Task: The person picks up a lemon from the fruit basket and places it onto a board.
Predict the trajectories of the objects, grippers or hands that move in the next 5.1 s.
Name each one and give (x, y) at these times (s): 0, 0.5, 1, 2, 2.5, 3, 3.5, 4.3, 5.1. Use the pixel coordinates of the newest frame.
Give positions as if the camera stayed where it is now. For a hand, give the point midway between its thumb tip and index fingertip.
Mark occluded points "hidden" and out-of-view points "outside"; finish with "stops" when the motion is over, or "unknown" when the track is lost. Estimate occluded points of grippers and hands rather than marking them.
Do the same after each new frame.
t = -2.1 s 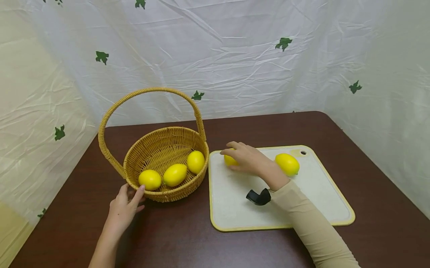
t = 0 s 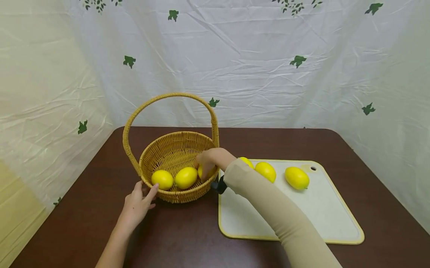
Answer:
yellow lemon: (204, 171) (203, 171) (202, 170) (217, 161) (241, 164) (271, 179) (286, 198) (302, 197) (303, 198)
right hand: (207, 177) (209, 176) (204, 174) (216, 164) (240, 168) (270, 183) (283, 200) (297, 200) (298, 198)

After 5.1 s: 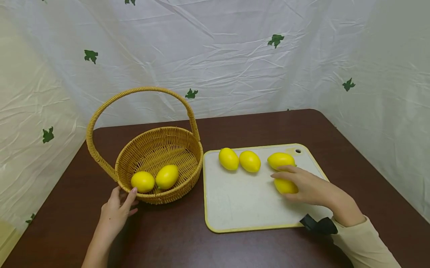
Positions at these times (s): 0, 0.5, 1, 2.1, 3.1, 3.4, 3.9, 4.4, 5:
right hand: (283, 184) (284, 180) (284, 181) (278, 176) (251, 162) (233, 156) (194, 157) (173, 161) (169, 185)

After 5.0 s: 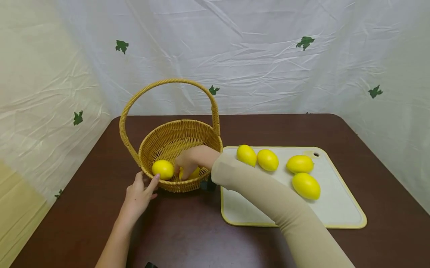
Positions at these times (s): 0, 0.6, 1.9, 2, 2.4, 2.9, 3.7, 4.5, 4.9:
yellow lemon: (186, 171) (186, 172) (187, 167) (188, 166) (194, 161) (214, 151) (260, 167) (271, 180) (273, 182)
right hand: (187, 177) (189, 176) (190, 170) (190, 168) (195, 164) (213, 154) (260, 168) (271, 181) (272, 182)

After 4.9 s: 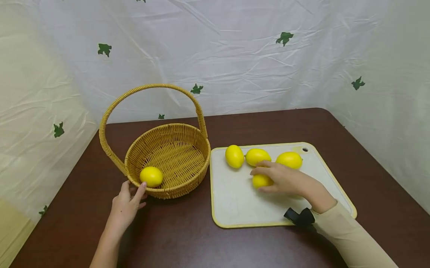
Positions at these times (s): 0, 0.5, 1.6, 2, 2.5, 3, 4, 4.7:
right hand: (261, 181) (264, 185) (268, 180) (268, 179) (268, 176) (268, 175) (266, 174) (226, 164)

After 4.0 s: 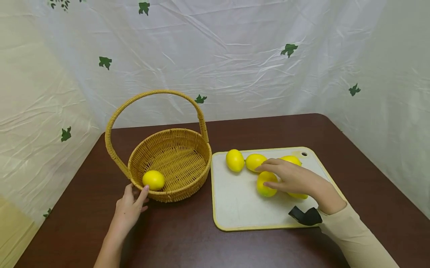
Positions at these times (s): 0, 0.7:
right hand: (266, 176) (226, 167)

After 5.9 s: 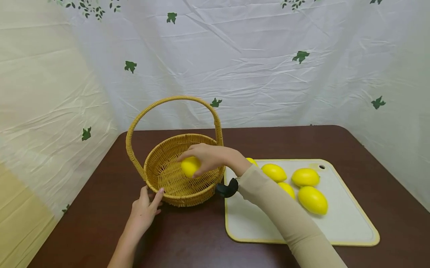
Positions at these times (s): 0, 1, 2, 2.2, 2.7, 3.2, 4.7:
yellow lemon: (191, 167) (219, 167) (263, 181) (261, 183) (260, 188) (258, 193) (259, 192)
right hand: (193, 169) (220, 170) (264, 183) (262, 186) (261, 189) (257, 189) (262, 185)

